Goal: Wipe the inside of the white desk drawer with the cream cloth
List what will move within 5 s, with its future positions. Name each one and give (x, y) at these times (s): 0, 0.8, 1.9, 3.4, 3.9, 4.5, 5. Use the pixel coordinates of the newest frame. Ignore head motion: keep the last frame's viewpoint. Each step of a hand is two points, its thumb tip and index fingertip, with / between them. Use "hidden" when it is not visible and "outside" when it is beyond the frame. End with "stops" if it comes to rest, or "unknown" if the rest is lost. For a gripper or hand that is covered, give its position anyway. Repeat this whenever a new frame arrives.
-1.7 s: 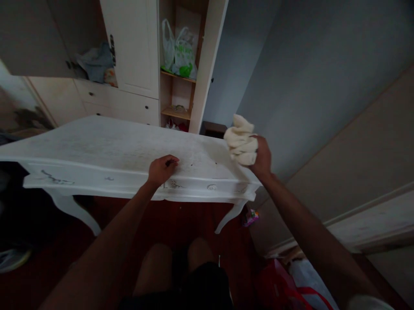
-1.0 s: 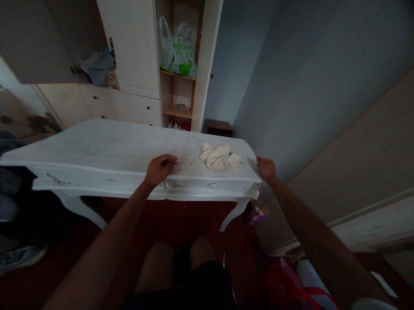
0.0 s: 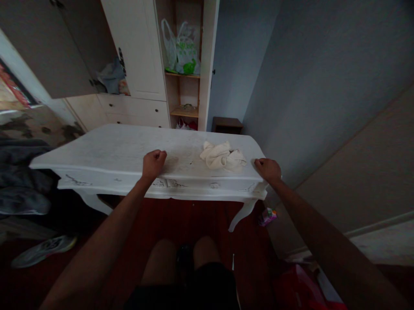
cream cloth: (221, 156) (221, 156) (221, 156) (221, 156) (221, 156) (206, 155) (203, 205)
white desk drawer: (215, 185) (215, 185) (215, 187) (218, 226) stops
left hand: (166, 153)/(161, 162) (169, 158)/(168, 166) (213, 184)/(219, 187) (223, 267)/(227, 279) (221, 271)/(229, 275) stops
right hand: (256, 160)/(256, 165) (256, 161)/(256, 165) (258, 160)/(257, 163) (259, 160)/(258, 164) (252, 151)/(253, 157) (206, 162)/(207, 155) (205, 205)/(203, 194)

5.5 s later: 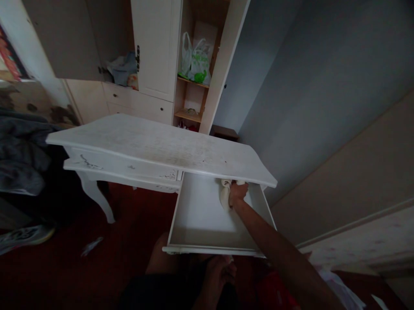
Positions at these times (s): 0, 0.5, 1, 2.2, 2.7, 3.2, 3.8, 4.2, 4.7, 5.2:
cream cloth: (226, 191) (201, 184) (188, 180) (183, 200) (179, 231) (235, 238) (248, 215) (238, 193) (223, 199) (242, 213)
right hand: (233, 181)/(236, 180) (211, 180)/(220, 177) (186, 184)/(190, 173) (180, 204)/(174, 189) (177, 244)/(170, 244) (244, 256)/(227, 244) (264, 229)/(248, 219) (247, 201)/(237, 199) (234, 207)/(222, 201) (251, 203)/(248, 199)

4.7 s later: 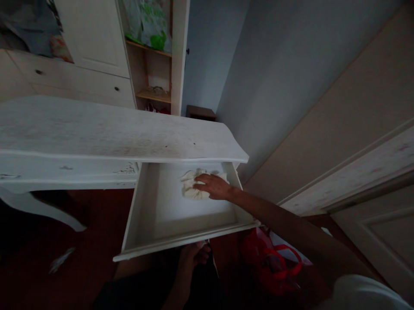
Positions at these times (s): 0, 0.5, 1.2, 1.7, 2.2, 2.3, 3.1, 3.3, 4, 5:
cream cloth: (195, 184) (216, 195) (207, 186) (202, 186) (188, 198) (181, 199) (171, 202) (177, 212) (164, 216) (173, 214)
white desk drawer: (188, 205) (186, 205) (186, 205) (186, 206) (186, 206) (188, 206) (196, 203) (196, 203) (197, 202) (197, 199)
right hand: (208, 190)/(194, 186) (223, 183)/(221, 180) (211, 172)/(217, 167) (206, 169)/(212, 164) (189, 175)/(194, 170) (179, 177)/(185, 170) (157, 188)/(152, 180) (158, 203)/(152, 199) (159, 234)/(144, 240) (145, 217)/(151, 208)

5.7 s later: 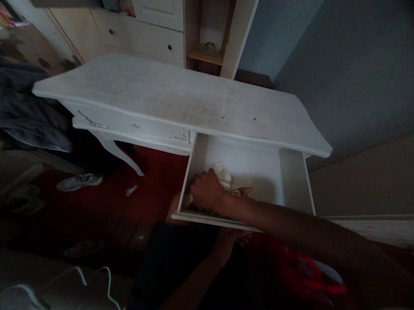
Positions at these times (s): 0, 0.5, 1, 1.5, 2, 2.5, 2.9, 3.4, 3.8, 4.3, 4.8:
cream cloth: (223, 183) (225, 186) (224, 186) (224, 184) (222, 183) (224, 185) (223, 183) (218, 177) (242, 191) (272, 190) (266, 175)
white desk drawer: (246, 183) (246, 183) (247, 183) (247, 184) (246, 184) (246, 184) (247, 185) (245, 183) (236, 185) (234, 185) (232, 186)
right hand: (192, 193)/(196, 191) (189, 197)/(195, 188) (192, 188)/(197, 178) (189, 196)/(194, 182) (188, 201)/(193, 185) (190, 198)/(197, 182) (203, 154)/(210, 146) (200, 202)/(190, 179) (245, 208)/(226, 203) (268, 194)/(258, 174) (261, 158)/(264, 145)

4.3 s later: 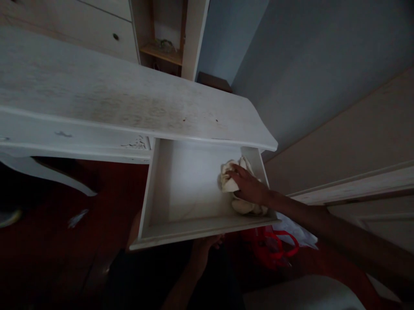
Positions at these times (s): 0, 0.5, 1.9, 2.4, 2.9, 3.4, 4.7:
cream cloth: (239, 187) (233, 174) (186, 193) (143, 222) (222, 229) (260, 210) (231, 188)
white desk drawer: (204, 189) (203, 191) (214, 188) (212, 187) (209, 186) (205, 187) (211, 187)
right hand: (236, 191)/(225, 174) (227, 158)/(228, 146) (182, 180)/(165, 163) (141, 229)/(115, 234) (220, 254)/(214, 255) (274, 216)/(260, 217) (237, 216)/(223, 173)

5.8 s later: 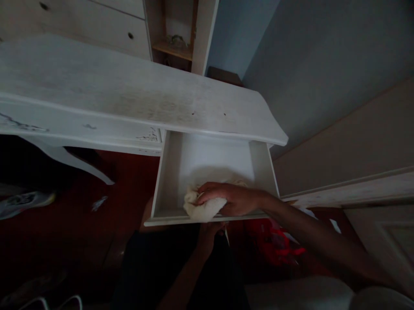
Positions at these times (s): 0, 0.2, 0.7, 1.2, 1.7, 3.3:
cream cloth: (206, 201) (239, 196) (248, 173) (239, 165) (215, 162) (231, 186)
right hand: (219, 211)/(195, 208) (249, 209)/(229, 200) (254, 173)/(238, 170) (237, 150)/(232, 138) (189, 146)/(193, 131) (237, 204)/(232, 169)

